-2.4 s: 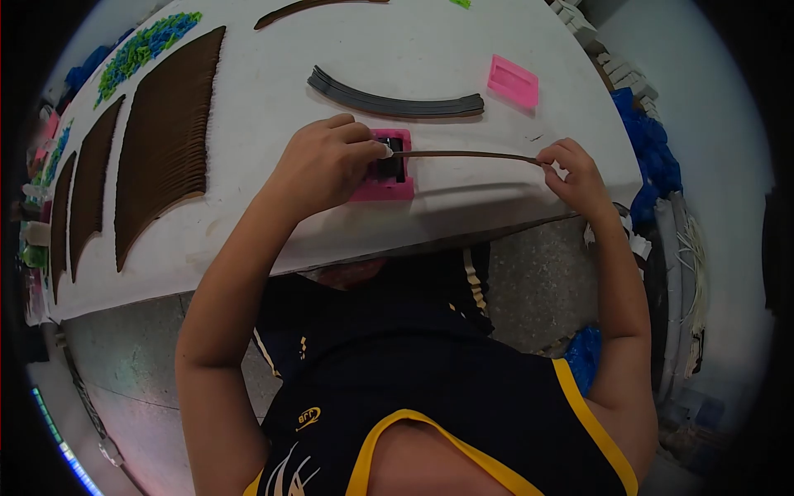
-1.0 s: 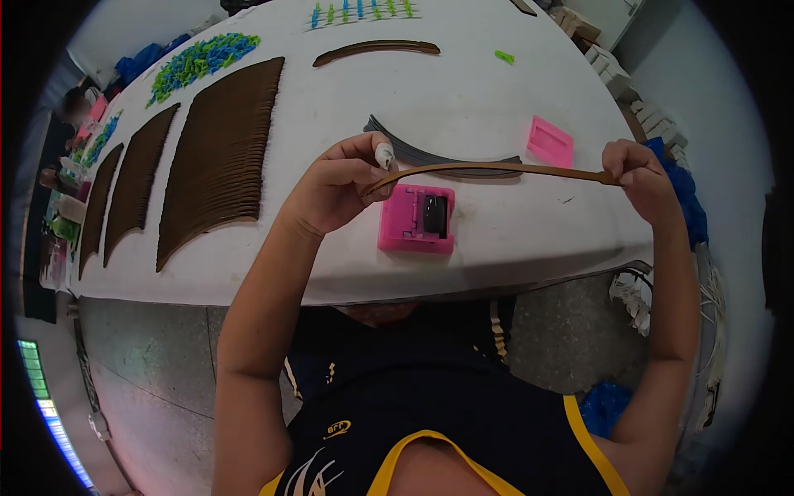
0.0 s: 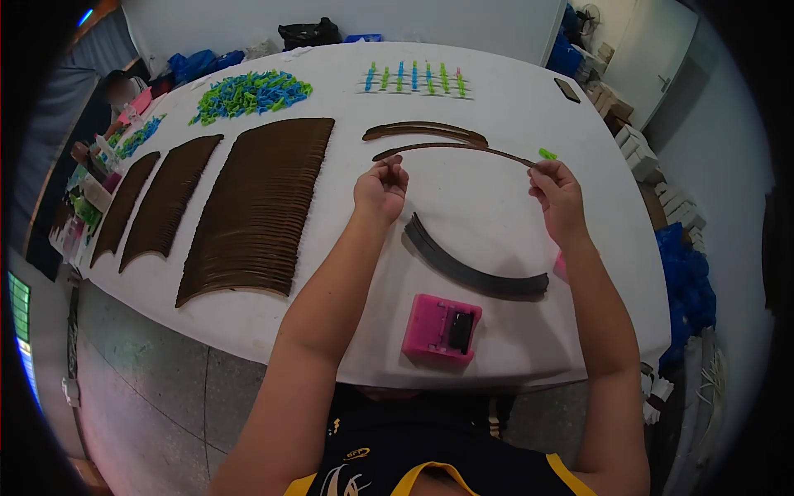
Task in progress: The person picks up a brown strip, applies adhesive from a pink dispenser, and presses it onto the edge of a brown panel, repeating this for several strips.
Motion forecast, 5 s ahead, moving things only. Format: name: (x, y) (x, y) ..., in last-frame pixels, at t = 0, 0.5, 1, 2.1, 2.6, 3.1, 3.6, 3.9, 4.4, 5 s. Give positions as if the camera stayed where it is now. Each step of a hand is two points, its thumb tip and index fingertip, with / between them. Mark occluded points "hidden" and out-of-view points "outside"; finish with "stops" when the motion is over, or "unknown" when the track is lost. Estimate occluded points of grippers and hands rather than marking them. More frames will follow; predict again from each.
curved brown strip: (454, 145) (425, 142) (427, 142) (427, 134) stops
curved brown strip: hidden hidden hidden hidden hidden hidden hidden hidden (470, 295) (382, 257)
left hand: (383, 165)/(386, 155) (410, 155)/(416, 151) (420, 168)/(417, 158) (417, 162)/(406, 152) (409, 162)/(396, 153) (408, 161)/(390, 151) (401, 208)/(396, 190) (398, 256)/(397, 242) (445, 295)/(448, 285) (439, 311)/(451, 307)
right hand: (535, 172)/(535, 165) (482, 150)/(484, 148) (477, 176)/(484, 162) (470, 171)/(483, 154) (478, 181)/(489, 163) (523, 300)/(527, 286) (527, 300)/(531, 299) (528, 299)/(530, 299) (523, 295)/(525, 294) (483, 329)/(486, 321)

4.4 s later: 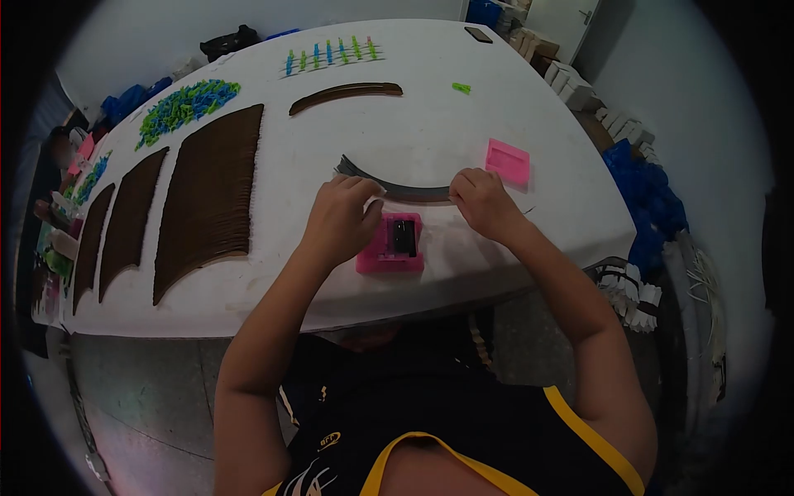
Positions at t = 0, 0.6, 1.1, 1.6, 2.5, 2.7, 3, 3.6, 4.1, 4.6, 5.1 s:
curved brown strip: (402, 201) (310, 177) (330, 161) (305, 204) (404, 233) (435, 232) (450, 231) (494, 189) (459, 183) (417, 127) (360, 94)
left hand: (376, 201)/(377, 192) (371, 210)/(381, 204) (369, 214)/(373, 218) (362, 230)/(371, 227) (379, 239)/(391, 232) (378, 239)/(394, 231) (380, 237)/(395, 231) (410, 231)/(422, 221) (365, 201)/(369, 188) (321, 169)/(325, 160) (312, 126)/(318, 117)
right hand: (457, 196)/(457, 193) (419, 222)/(419, 214) (399, 230)/(399, 218) (417, 232)/(406, 225) (490, 234)/(479, 230) (531, 234)/(525, 228) (541, 235)/(536, 231) (582, 160)/(576, 148) (571, 173)/(570, 168) (533, 163)/(524, 145) (428, 93)/(428, 90)

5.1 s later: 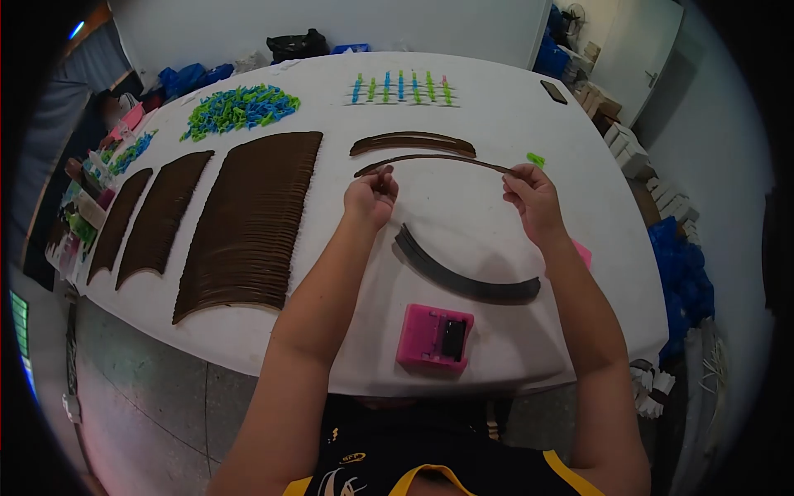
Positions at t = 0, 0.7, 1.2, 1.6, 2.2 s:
curved brown strip: (434, 156) (412, 153) (414, 150) stops
left hand: (374, 176)/(382, 167) (398, 181)/(395, 173) (407, 173)/(400, 162) (408, 172)/(402, 157) (390, 176)/(376, 170)
right hand: (510, 176)/(510, 171) (467, 171)/(473, 162) (453, 185)/(464, 168) (455, 181)/(468, 164) (456, 184)/(470, 166)

